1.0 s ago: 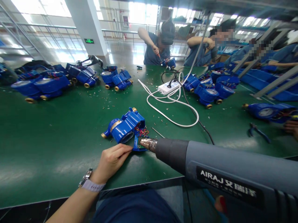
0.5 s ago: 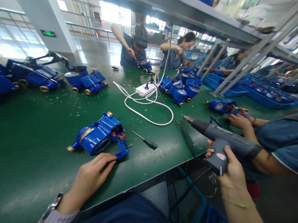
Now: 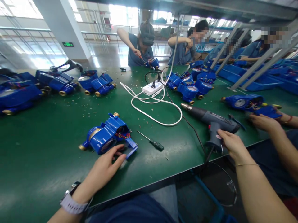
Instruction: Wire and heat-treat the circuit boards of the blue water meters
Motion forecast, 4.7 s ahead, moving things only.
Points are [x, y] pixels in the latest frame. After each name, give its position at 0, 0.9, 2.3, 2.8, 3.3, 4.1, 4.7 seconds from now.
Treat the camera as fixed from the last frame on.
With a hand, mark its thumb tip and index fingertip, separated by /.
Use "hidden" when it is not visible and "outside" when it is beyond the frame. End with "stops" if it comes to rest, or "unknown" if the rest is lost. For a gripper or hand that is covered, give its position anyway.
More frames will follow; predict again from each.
grey and black heat gun: [214, 123] [191, 116] stops
green-handled screwdriver: [152, 142] [139, 146] [133, 158] [135, 168] [130, 174] [127, 180] [122, 181]
LCD circuit board in blue tray: [130, 149] hidden [119, 155] [119, 155] [119, 156] [117, 157] [116, 157]
right hand: [216, 130]/[218, 131] [141, 149]/[135, 147] [142, 159]/[132, 153] [139, 176]/[132, 169] [138, 185]/[127, 179] [132, 190]/[121, 182] [127, 193]/[117, 182]

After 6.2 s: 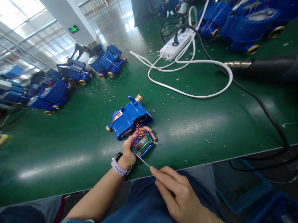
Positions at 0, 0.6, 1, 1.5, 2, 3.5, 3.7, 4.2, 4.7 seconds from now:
LCD circuit board in blue tray: [143, 144] [142, 143] [145, 145] [144, 147] [143, 149] [141, 153] stops
left hand: [133, 133]/[145, 136] [133, 132]/[147, 128] [126, 137]/[151, 131] [143, 169]/[154, 132] [141, 171]/[152, 133] [145, 176]/[147, 141] [144, 177]/[147, 141] [144, 177]/[148, 141] [143, 179]/[148, 143]
right hand: [159, 179]/[147, 168] [156, 178]/[146, 166] [156, 177]/[145, 162] [162, 174]/[147, 163] [164, 176]/[145, 163] [163, 175]/[148, 169] [162, 175]/[147, 169] [158, 177]/[139, 163] [167, 177]/[143, 169]

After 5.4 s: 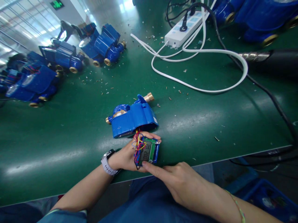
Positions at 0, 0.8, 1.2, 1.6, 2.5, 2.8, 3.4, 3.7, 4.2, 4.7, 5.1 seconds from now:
green-handled screwdriver: [159, 172] [159, 172] hidden hidden [163, 172] [163, 171] [163, 171] hidden hidden hidden [167, 176]
left hand: [152, 176]/[155, 140] [153, 180]/[156, 141] [152, 179]/[156, 142] [153, 181]/[156, 140] [152, 181]/[158, 143] [150, 183]/[156, 143] [151, 185]/[158, 143] [150, 183]/[157, 142] [151, 180]/[156, 142] [152, 177]/[155, 140] [151, 184]/[156, 141]
right hand: [166, 177]/[142, 164] [177, 176]/[148, 168] [170, 178]/[144, 165] [162, 177]/[142, 159] [166, 170]/[156, 177] [169, 176]/[149, 174] [165, 172]/[145, 172] [172, 172]/[147, 175] [175, 184]/[146, 169] [172, 181]/[149, 167] [172, 181]/[155, 176]

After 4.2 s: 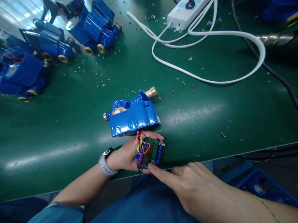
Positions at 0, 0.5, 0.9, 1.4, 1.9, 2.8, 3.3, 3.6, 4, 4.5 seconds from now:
green-handled screwdriver: hidden hidden [170, 176] [184, 185] [174, 171] [169, 176] stops
right hand: [178, 182]/[147, 167] [174, 179]/[150, 166] [175, 181]/[158, 175] [192, 188]/[172, 176] [201, 171]/[172, 175] [196, 192]/[171, 180] [197, 183]/[169, 180] [207, 187]/[170, 177] [192, 191]/[169, 177] [186, 189]/[166, 176]

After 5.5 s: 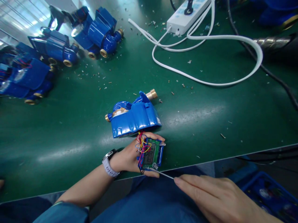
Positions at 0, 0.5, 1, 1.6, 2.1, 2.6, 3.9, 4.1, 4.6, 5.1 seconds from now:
green-handled screwdriver: [176, 180] [173, 181] [173, 182] [174, 182] [177, 183] [172, 183] [171, 175] [170, 174] [173, 177] [174, 180]
LCD circuit board in blue tray: [152, 154] [151, 155] [152, 154] [152, 153] [152, 154] [151, 154] [150, 157] [149, 157] [151, 158] [150, 163]
left hand: [157, 179]/[162, 143] [157, 182]/[161, 146] [158, 179]/[161, 142] [160, 180]/[161, 143] [159, 180]/[162, 144] [158, 173]/[160, 142] [150, 193]/[159, 146] [147, 193]/[155, 143] [149, 191]/[165, 152] [149, 195]/[161, 150]
right hand: [203, 189]/[175, 185] [202, 201]/[174, 186] [196, 197]/[173, 186] [183, 193]/[166, 180] [203, 194]/[175, 185] [199, 201]/[174, 187] [184, 183]/[163, 181] [178, 179]/[161, 178] [183, 183]/[165, 177] [182, 186]/[166, 179]

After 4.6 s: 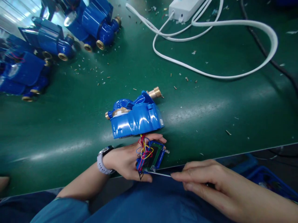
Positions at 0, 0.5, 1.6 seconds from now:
green-handled screwdriver: [176, 177] [177, 180] [175, 189]
left hand: [151, 189]/[167, 150] [151, 193]/[163, 148] [153, 194]/[160, 146]
right hand: [186, 183]/[168, 176] [186, 185]/[169, 179] [179, 192]/[165, 188]

